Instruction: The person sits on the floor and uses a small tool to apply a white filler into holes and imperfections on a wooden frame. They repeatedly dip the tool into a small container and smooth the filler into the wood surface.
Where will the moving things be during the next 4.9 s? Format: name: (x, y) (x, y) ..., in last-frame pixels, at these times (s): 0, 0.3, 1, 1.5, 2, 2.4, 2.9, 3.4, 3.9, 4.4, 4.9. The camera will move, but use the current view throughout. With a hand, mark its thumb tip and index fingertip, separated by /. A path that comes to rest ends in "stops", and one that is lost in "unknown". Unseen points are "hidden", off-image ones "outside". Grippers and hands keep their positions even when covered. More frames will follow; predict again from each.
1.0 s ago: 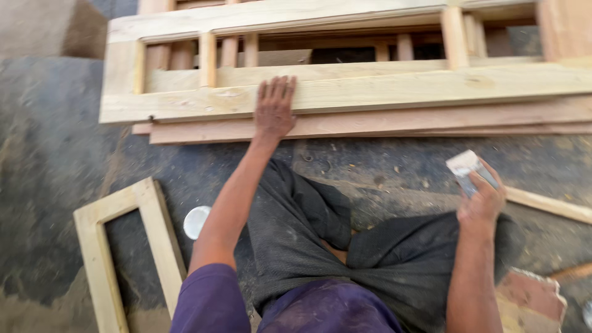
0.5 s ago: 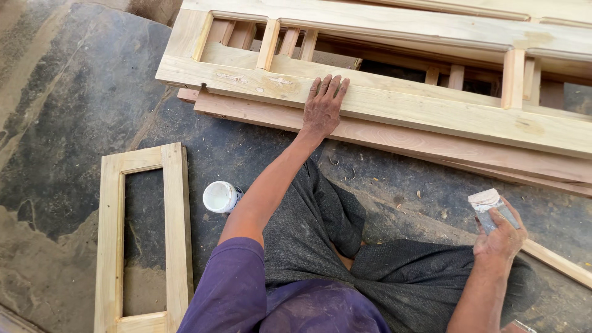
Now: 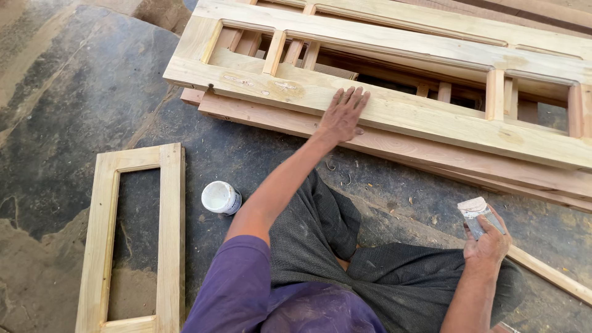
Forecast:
long pale wooden frame: (407, 79) (407, 79) (411, 93) (474, 94) (469, 98) (505, 124) (487, 123) (494, 112) (501, 106) stops
metal putty scraper: (479, 216) (481, 220) (486, 234) (494, 237) (493, 207) (474, 158) (474, 159) (464, 144) (461, 149) (467, 141) (472, 140)
left hand: (363, 133)/(366, 91) (293, 98)/(267, 67) (184, 73)/(168, 77) (271, 127)/(249, 129) (310, 124)/(285, 107) (331, 105)/(305, 92) (326, 101)/(304, 88) (332, 94)/(312, 82) stops
right hand: (481, 218)/(488, 205) (486, 222)/(491, 208) (490, 236)/(497, 223) (500, 238)/(507, 224) (487, 211)/(503, 196) (470, 176)/(471, 150) (476, 173)/(477, 151) (469, 161)/(460, 138) (481, 167)/(453, 159) (485, 143)/(474, 144) (465, 140)/(460, 149)

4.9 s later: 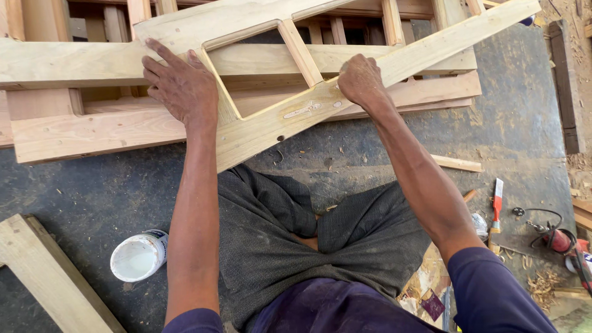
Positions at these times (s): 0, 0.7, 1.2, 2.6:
metal putty scraper: (359, 78) (372, 75) (352, 87) (372, 86)
right hand: (350, 78)/(347, 88) (373, 78)/(365, 66) (359, 100)/(342, 91) (394, 73)/(372, 96)

